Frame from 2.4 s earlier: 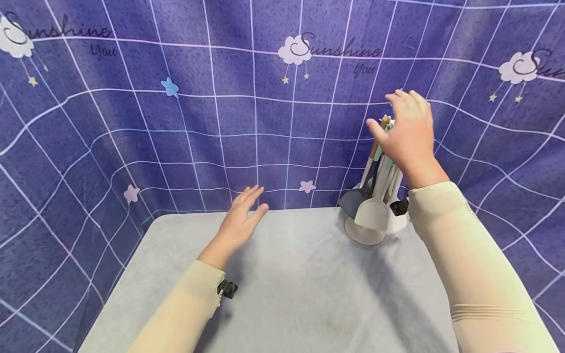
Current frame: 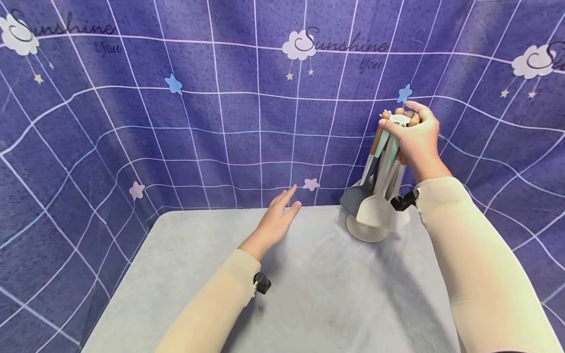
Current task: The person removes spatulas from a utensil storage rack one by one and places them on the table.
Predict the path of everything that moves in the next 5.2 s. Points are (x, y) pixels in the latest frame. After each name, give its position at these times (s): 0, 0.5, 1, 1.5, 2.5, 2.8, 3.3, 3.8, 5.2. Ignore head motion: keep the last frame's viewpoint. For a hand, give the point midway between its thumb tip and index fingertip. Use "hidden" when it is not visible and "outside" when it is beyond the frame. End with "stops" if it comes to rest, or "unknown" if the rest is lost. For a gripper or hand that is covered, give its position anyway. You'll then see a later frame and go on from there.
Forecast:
white utensil rack with hanging utensils: (382, 179) (357, 179) (319, 186) (286, 194) (278, 198) (277, 198) (279, 193) (284, 195) (285, 196)
beige spatula with mint handle: (384, 176) (360, 178) (326, 185) (292, 192) (279, 197) (278, 197) (282, 193) stops
white spatula with wooden handle: (398, 180) (375, 179) (338, 182) (304, 187) (294, 193) (292, 193) (296, 187) (301, 189) (300, 191)
left hand: (291, 192) (280, 182) (264, 165) (257, 157) (258, 158) (258, 159) (261, 154) (256, 144) (273, 134)
right hand: (386, 112) (361, 107) (315, 113) (276, 122) (260, 134) (259, 135) (263, 132) (272, 135) (276, 135)

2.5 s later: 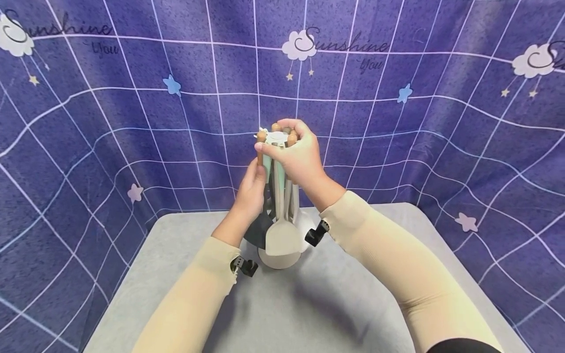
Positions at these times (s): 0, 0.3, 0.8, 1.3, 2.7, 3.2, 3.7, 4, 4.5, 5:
left hand: (259, 159) (258, 161) (262, 155) (257, 145) (274, 135) stops
right hand: (261, 135) (260, 137) (264, 133) (272, 136) (277, 136) (293, 138) (289, 174) (286, 181) (273, 180) (274, 174)

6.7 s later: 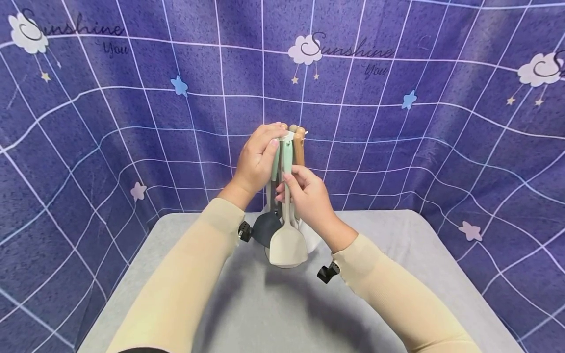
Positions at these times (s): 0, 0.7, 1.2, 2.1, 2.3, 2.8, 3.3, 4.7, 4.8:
beige spatula with mint handle: (287, 202) (290, 202) (311, 184) (379, 165) (391, 167) (413, 179) (424, 204) (430, 237) (429, 238)
right hand: (276, 173) (281, 171) (309, 148) (375, 129) (388, 133) (411, 144) (415, 170) (410, 225) (410, 227)

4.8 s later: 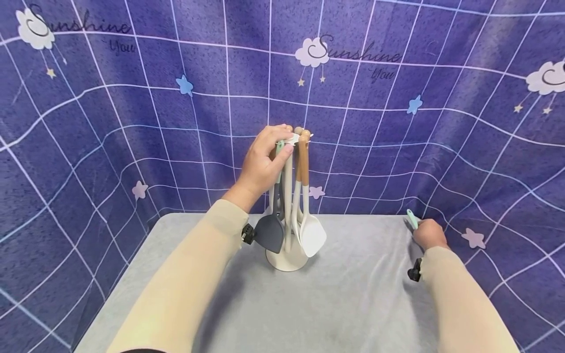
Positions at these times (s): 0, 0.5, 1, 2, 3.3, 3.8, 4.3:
beige spatula with mint handle: (432, 244) (431, 252) (433, 256) hidden (443, 267) stops
right hand: (413, 232) (414, 238) (412, 239) (371, 184) (297, 126) stops

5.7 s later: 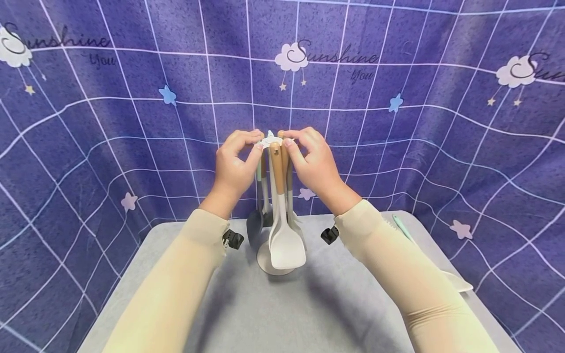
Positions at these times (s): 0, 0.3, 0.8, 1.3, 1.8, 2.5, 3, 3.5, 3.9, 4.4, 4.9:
right hand: (277, 138) (277, 139) (279, 139) (280, 139) (282, 139) (289, 166) (273, 187) (270, 190) (270, 188) stops

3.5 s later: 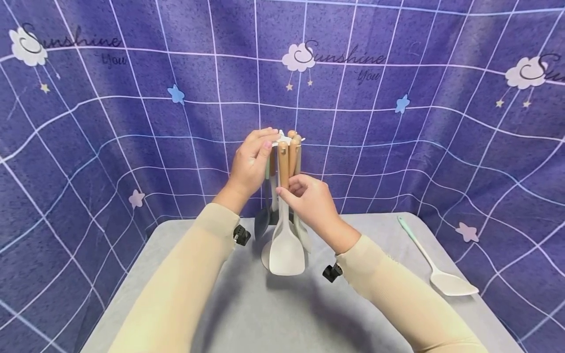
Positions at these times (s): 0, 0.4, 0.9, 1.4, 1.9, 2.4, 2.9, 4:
white spatula with wooden handle: (285, 209) (286, 206) (284, 206) (285, 205) (287, 206) (294, 204) (318, 194) (372, 188)
right hand: (276, 189) (276, 187) (275, 184) (274, 184) (276, 186) (282, 184) (310, 171) (363, 159)

